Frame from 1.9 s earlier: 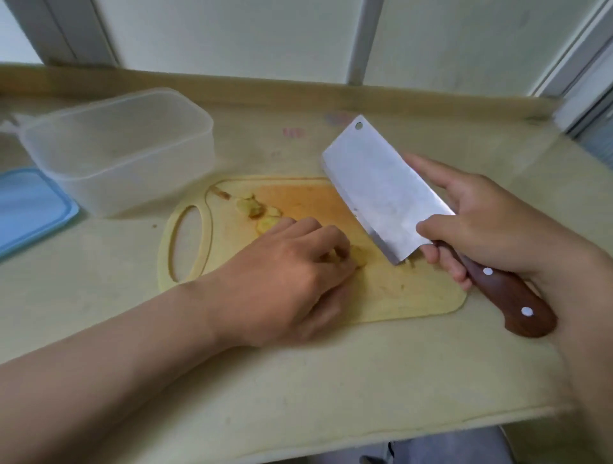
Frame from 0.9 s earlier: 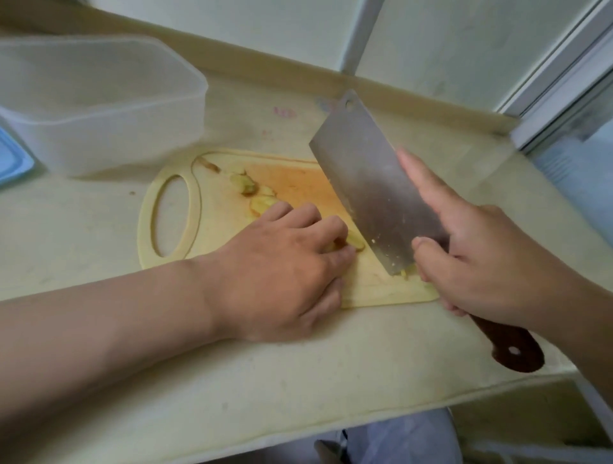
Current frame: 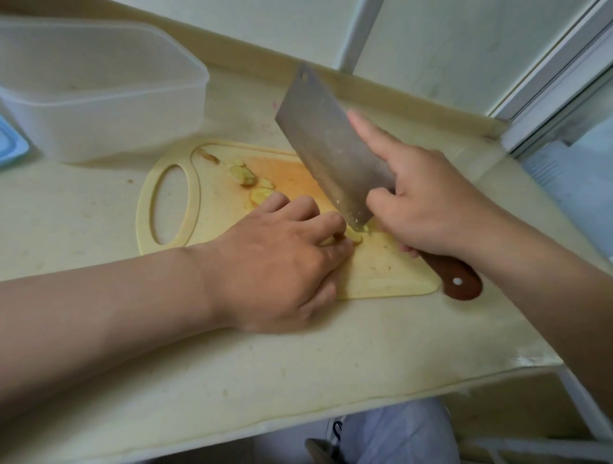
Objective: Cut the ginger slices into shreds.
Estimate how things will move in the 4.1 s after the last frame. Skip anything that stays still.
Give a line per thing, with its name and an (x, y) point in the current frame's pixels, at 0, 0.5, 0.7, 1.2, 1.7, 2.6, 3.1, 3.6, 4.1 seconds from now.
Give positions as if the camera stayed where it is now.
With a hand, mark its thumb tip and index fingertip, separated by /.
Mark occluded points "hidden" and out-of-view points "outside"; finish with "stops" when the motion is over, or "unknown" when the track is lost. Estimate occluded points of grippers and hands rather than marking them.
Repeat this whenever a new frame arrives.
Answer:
steel cleaver with wooden handle: (350, 163) (377, 196) (337, 157) (365, 190) (387, 190) (347, 176) (384, 189) (328, 155) (363, 196)
ginger slice: (351, 235) (349, 236) (351, 235) (348, 234) (348, 233) (345, 235) (345, 234) (346, 234) (337, 235)
right hand: (378, 190)/(351, 96) (403, 218)/(365, 128) (369, 179)/(333, 92) (393, 212)/(352, 121) (408, 226)/(395, 125) (379, 202)/(334, 114) (409, 229)/(397, 128) (362, 187)/(331, 92) (393, 220)/(351, 127)

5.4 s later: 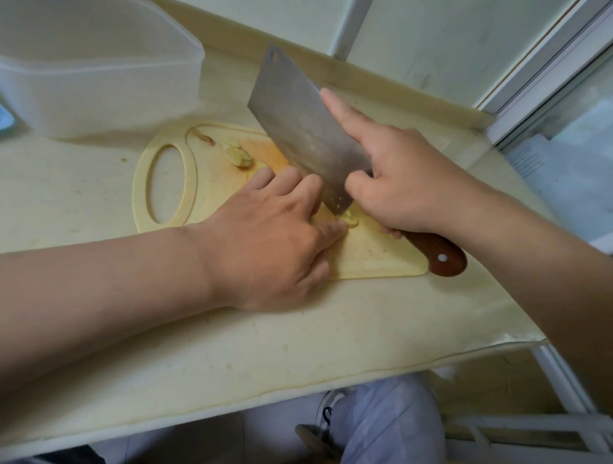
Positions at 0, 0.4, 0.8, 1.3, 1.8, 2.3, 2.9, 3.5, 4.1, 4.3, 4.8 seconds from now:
steel cleaver with wooden handle: (324, 145) (370, 150) (378, 164) (377, 136) (366, 127) (372, 129) (384, 129) (380, 152) (371, 167) (365, 162) (364, 144)
ginger slice: (256, 175) (256, 175) (256, 175) (256, 175) (256, 175) (267, 179) (302, 215) (337, 208) (335, 208) stops
left hand: (332, 250)/(332, 220) (328, 242)/(296, 240) (318, 222)/(288, 232) (293, 180)/(283, 162) (273, 191)/(285, 167) (275, 182)/(294, 176) (317, 225)/(319, 219) (339, 220)/(322, 221) (331, 229)/(317, 218) (329, 229)/(316, 220) (328, 224)/(317, 223)
right hand: (358, 174)/(321, 80) (391, 177)/(367, 74) (401, 180)/(375, 105) (393, 159)/(380, 72) (382, 154)/(373, 60) (388, 159)/(381, 68) (400, 160)/(395, 66) (399, 174)/(382, 88) (399, 187)/(373, 92) (396, 197)/(364, 110) (386, 192)/(372, 91)

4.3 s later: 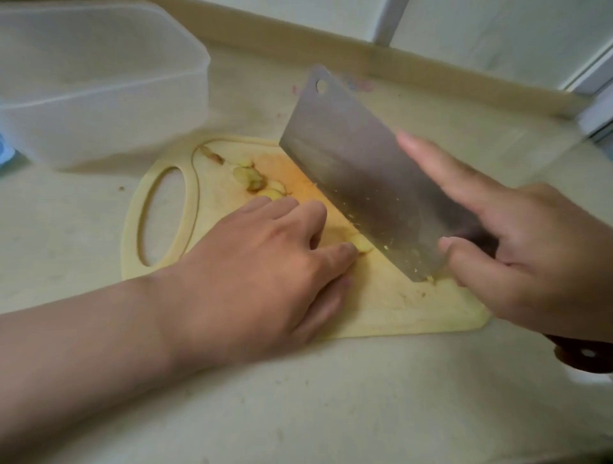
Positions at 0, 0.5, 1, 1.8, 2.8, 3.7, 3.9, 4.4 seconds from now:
steel cleaver with wooden handle: (397, 191) (397, 167) (358, 150) (390, 180) (342, 177) (360, 189) (347, 191) (341, 184)
ginger slice: (356, 244) (353, 247) (351, 250) (343, 250) (332, 246) (327, 238) (330, 241) (347, 242)
left hand: (348, 274)/(336, 253) (346, 269)/(337, 257) (345, 275)/(342, 257) (344, 276)/(341, 258) (342, 276)/(335, 259) (334, 254)/(307, 255) (336, 254)/(310, 252) (331, 259)/(305, 254)
right hand: (441, 234)/(394, 125) (427, 226)/(408, 96) (394, 201)/(365, 73) (425, 237)/(407, 105) (385, 203)/(323, 90) (404, 227)/(350, 109) (389, 214)/(322, 102) (386, 213)/(323, 93)

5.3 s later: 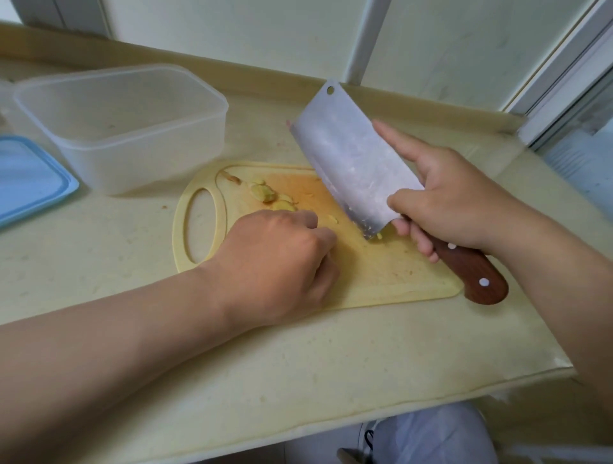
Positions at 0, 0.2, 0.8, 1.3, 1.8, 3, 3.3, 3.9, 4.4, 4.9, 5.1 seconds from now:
steel cleaver with wooden handle: (378, 180) (371, 190) (356, 188) (403, 191) (374, 170) (395, 165) (395, 174) (413, 204) (423, 210) (393, 178) (410, 192)
ginger slice: (283, 206) (283, 206) (283, 206) (284, 209) (285, 212) (351, 248) (364, 237) (374, 236) stops
left hand: (328, 253)/(305, 262) (325, 252)/(304, 262) (320, 254)/(303, 262) (310, 236)/(298, 232) (302, 228)/(292, 206) (333, 249)/(342, 243) (357, 236)/(348, 239) (362, 262)/(359, 251) (357, 267)/(354, 253) (366, 263)/(352, 253) (360, 269)/(356, 251)
right hand: (400, 196)/(371, 110) (394, 206)/(362, 130) (378, 205)/(343, 129) (418, 202)/(390, 129) (385, 188)/(378, 107) (412, 188)/(396, 108) (416, 195)/(393, 112) (430, 217)/(392, 130) (444, 235)/(423, 140) (413, 207)/(395, 111) (431, 226)/(414, 132)

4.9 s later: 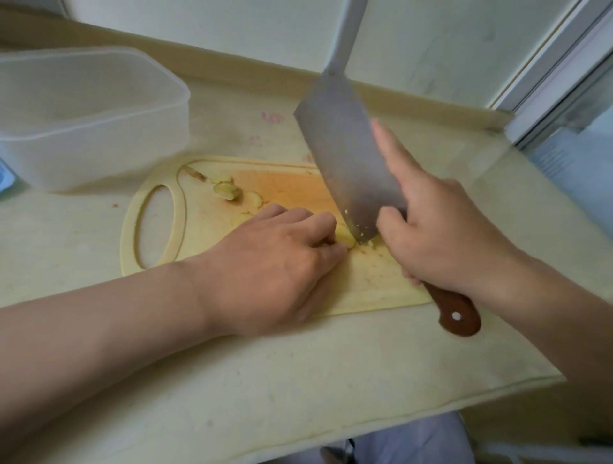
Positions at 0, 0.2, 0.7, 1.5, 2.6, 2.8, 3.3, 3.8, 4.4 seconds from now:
steel cleaver with wooden handle: (366, 177) (383, 192) (380, 187) (364, 200) (364, 193) (334, 173) (342, 188) (355, 197) (346, 173)
right hand: (387, 208)/(367, 104) (405, 230)/(386, 127) (401, 227)/(385, 122) (391, 220)/(346, 130) (393, 224)/(356, 127) (367, 197)/(320, 111) (370, 208)/(319, 121) (386, 223)/(339, 131) (378, 208)/(347, 106)

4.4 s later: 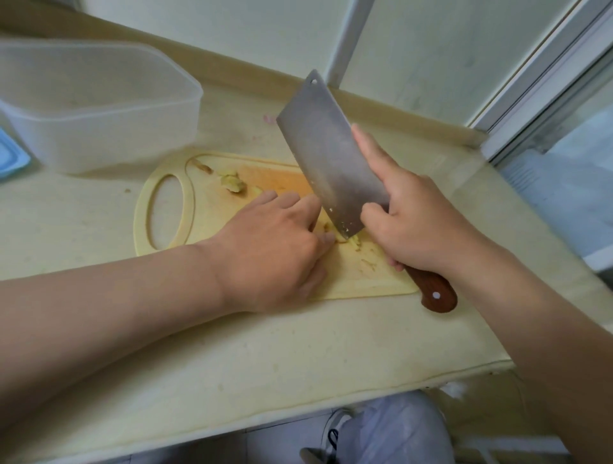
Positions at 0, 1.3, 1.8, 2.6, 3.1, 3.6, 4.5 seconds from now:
steel cleaver with wooden handle: (345, 172) (328, 167) (342, 185) (338, 162) (378, 181) (375, 129) (367, 147)
ginger slice: (334, 232) (328, 233) (324, 228) (346, 234) (384, 233) hidden hidden
small thin ginger slice: (255, 192) (255, 192) (255, 192) (255, 192) (255, 192) (269, 187) (299, 175)
left hand: (325, 258)/(311, 246) (333, 252)/(313, 248) (333, 248)/(317, 245) (319, 251)/(300, 250) (314, 254)/(300, 244) (281, 182)/(296, 171) (305, 185)/(310, 180)
right hand: (372, 205)/(349, 113) (355, 200)/(330, 110) (370, 213)/(334, 129) (366, 188)/(331, 99) (397, 195)/(372, 123) (385, 160)/(397, 76) (381, 177)/(379, 92)

